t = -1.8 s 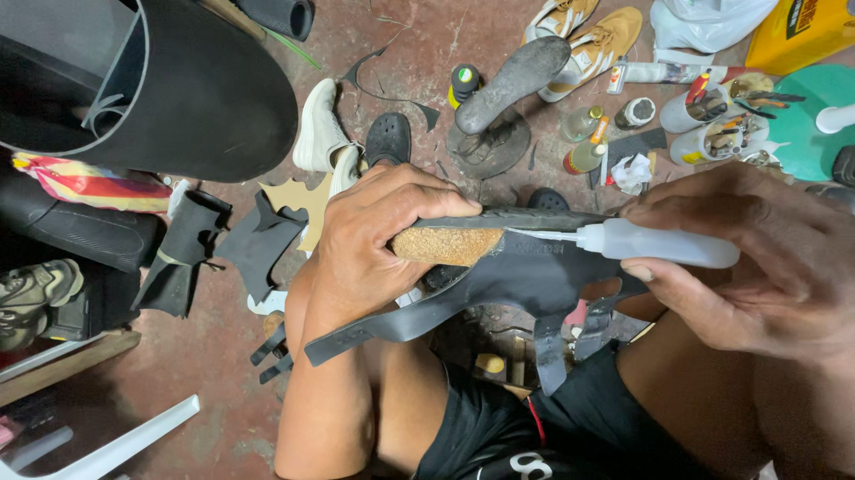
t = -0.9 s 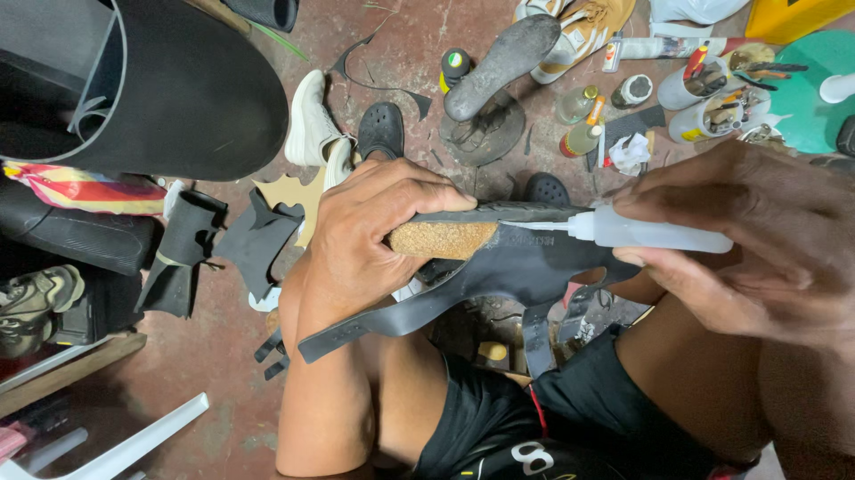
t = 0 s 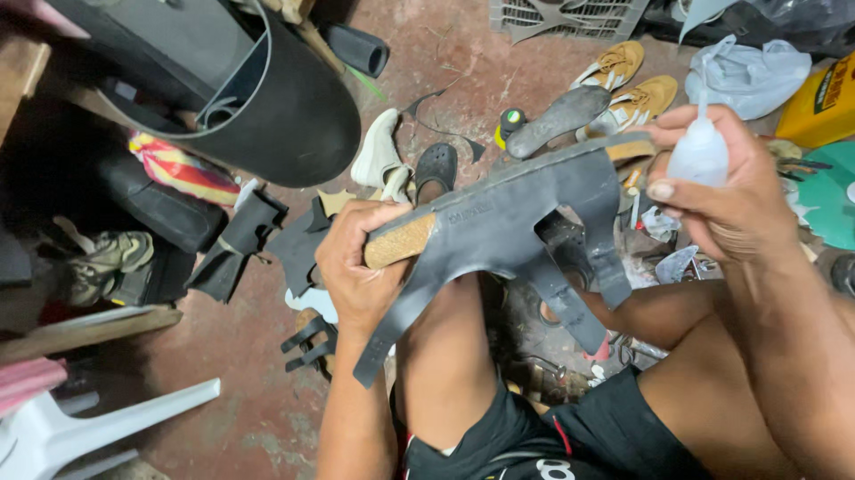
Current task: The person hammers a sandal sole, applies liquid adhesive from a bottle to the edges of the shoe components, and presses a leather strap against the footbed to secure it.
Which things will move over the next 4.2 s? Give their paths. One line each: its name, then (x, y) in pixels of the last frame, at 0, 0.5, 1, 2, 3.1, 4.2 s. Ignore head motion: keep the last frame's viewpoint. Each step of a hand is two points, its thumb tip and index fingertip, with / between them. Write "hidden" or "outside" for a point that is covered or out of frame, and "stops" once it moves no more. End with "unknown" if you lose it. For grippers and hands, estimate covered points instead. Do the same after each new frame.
black strap sandal with cork footbed: (508, 213) (493, 261) (475, 262) (483, 272) (458, 283) (457, 287)
translucent glue bottle with nozzle: (699, 153) (636, 172) (617, 169) (612, 212) (572, 222) (596, 232)
left hand: (422, 231)/(403, 204) (417, 311)/(402, 266) (405, 293)/(395, 267) (467, 262)/(463, 234) (469, 257)/(458, 249) (464, 306)/(461, 237)
right hand: (660, 184)/(670, 123) (601, 197)/(617, 166) (585, 200)/(599, 162) (575, 243)/(582, 200) (536, 260)/(540, 211) (581, 255)/(585, 215)

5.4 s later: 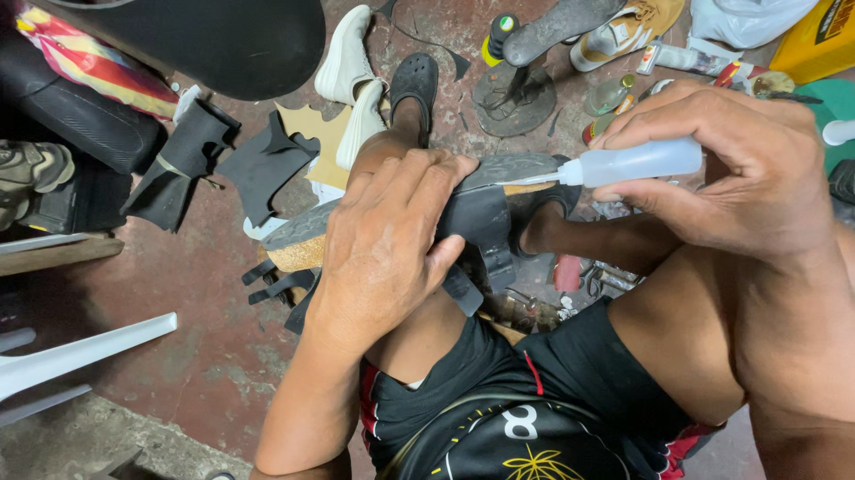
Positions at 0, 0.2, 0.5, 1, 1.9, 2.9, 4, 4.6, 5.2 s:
black strap sandal with cork footbed: (454, 217) (453, 217) (454, 215) (455, 217) (440, 210) (431, 200) (561, 171) (554, 182) (553, 182)
translucent glue bottle with nozzle: (628, 163) (630, 161) (638, 158) (615, 165) (593, 132) (547, 144) (765, 124) (740, 120) (717, 117)
left hand: (459, 240)/(466, 159) (457, 240)/(464, 159) (459, 240)/(466, 159) (460, 240)/(471, 159) (470, 244)/(453, 150) (468, 205)/(447, 153) (540, 138)/(537, 104) (549, 161)/(553, 116) (545, 163)/(555, 117)
right hand: (600, 182)/(617, 135) (605, 179)/(623, 132) (609, 176)/(633, 128) (589, 190)/(600, 141) (549, 177)/(573, 93) (506, 184)/(524, 106) (736, 141)/(780, 97) (705, 143)/(767, 79) (678, 143)/(736, 72)

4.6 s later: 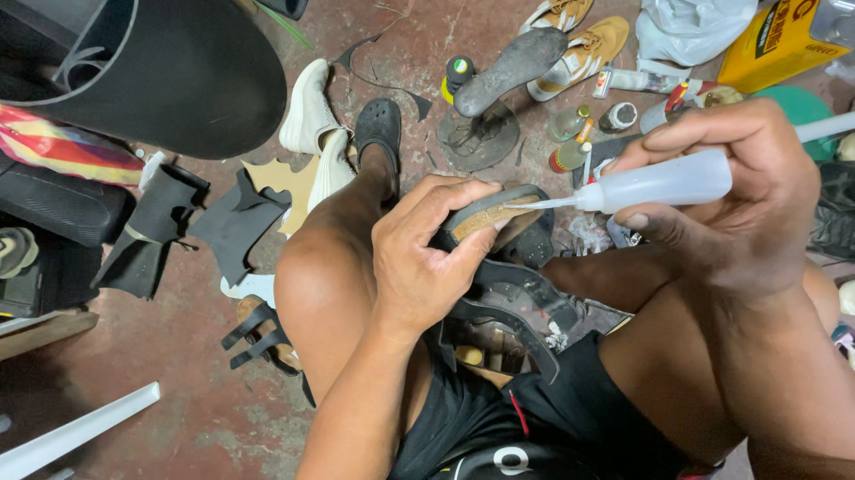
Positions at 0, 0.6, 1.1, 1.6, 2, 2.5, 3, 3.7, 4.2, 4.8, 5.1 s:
black strap sandal with cork footbed: (498, 247) (498, 247) (492, 243) (489, 242) (488, 243) (489, 243) (480, 230) (470, 257) (471, 268) stops
translucent glue bottle with nozzle: (652, 184) (631, 182) (636, 172) (636, 174) (610, 182) (619, 176) (598, 136) (537, 171) (533, 184) (519, 204) (516, 201)
left hand: (491, 225)/(487, 187) (489, 228)/(489, 187) (487, 221)/(479, 182) (484, 221)/(476, 184) (484, 222)/(479, 184) (484, 220)/(476, 183) (456, 194)/(445, 169) (409, 175)/(417, 153) (402, 170)/(413, 148) (404, 176)/(411, 154) (406, 176)/(417, 155)
right hand: (624, 209)/(670, 144) (601, 207)/(641, 140) (607, 198)/(647, 131) (606, 199)/(652, 134) (580, 208)/(620, 142) (595, 201)/(631, 142) (569, 163)/(581, 98) (514, 203)/(509, 153) (505, 228)/(498, 165) (501, 240)/(491, 179) (484, 247)/(488, 178)

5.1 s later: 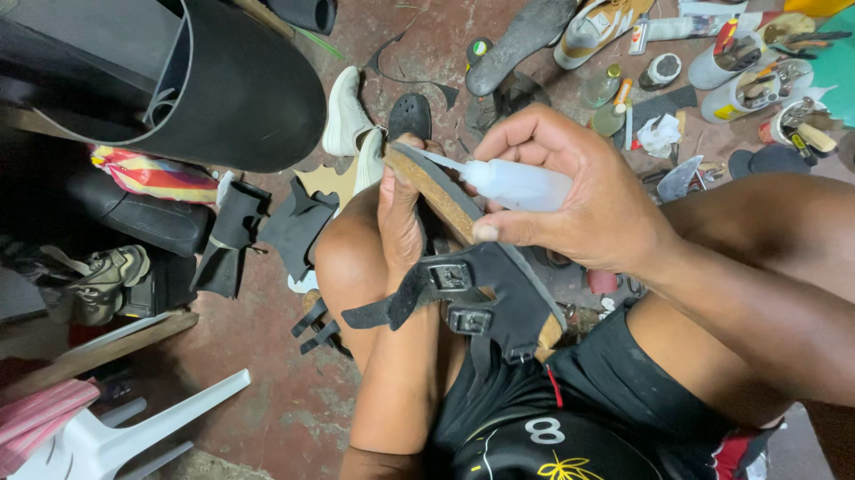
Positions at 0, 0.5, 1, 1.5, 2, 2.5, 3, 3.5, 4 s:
black strap sandal with cork footbed: (478, 256) (460, 277) (459, 285) (458, 275) (451, 231) (443, 196) (414, 186) (404, 166) (401, 180)
translucent glue bottle with nozzle: (516, 184) (487, 170) (478, 175) (484, 170) (510, 136) outside (788, 39) (573, 167) (566, 162)
left hand: (411, 170)/(422, 148) (433, 173)/(459, 164) (421, 166)/(450, 157) (410, 161)/(439, 149) (366, 149)/(389, 131) (351, 139)/(359, 134) (318, 144)/(323, 129) (316, 124)/(325, 131) (283, 135)/(313, 110)
right hand: (486, 234)/(485, 163) (460, 207)/(455, 150) (443, 230)/(446, 152) (454, 220)/(452, 146) (507, 126)/(489, 99) outside (775, 42)/(811, 2) (566, 171)/(573, 156) (589, 159)/(596, 138)

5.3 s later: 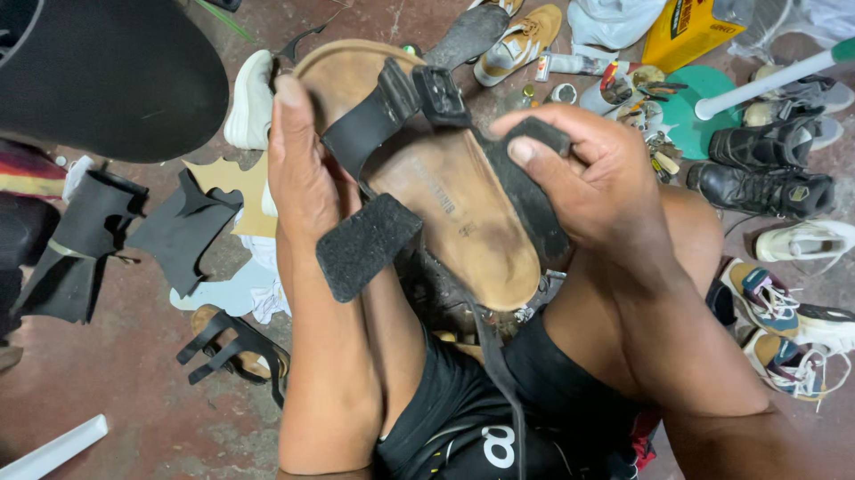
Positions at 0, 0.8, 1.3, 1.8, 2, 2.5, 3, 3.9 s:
black strap sandal with cork footbed: (421, 173) (445, 96) (440, 79) (415, 65) (416, 66) (416, 69) stops
left hand: (285, 91)/(326, 69) (429, 168)/(431, 116) (409, 176)/(421, 131) (429, 156)/(410, 124) (447, 149)/(419, 117) (381, 148)/(408, 131) (371, 184)/(399, 129) (383, 193)/(414, 126)
right hand: (517, 149)/(499, 132) (547, 139)/(556, 101) (553, 126)/(558, 71) (535, 121)/(543, 67) (532, 126)/(546, 74) (510, 154)/(518, 115) (524, 152)/(539, 121) (528, 133)/(546, 110)

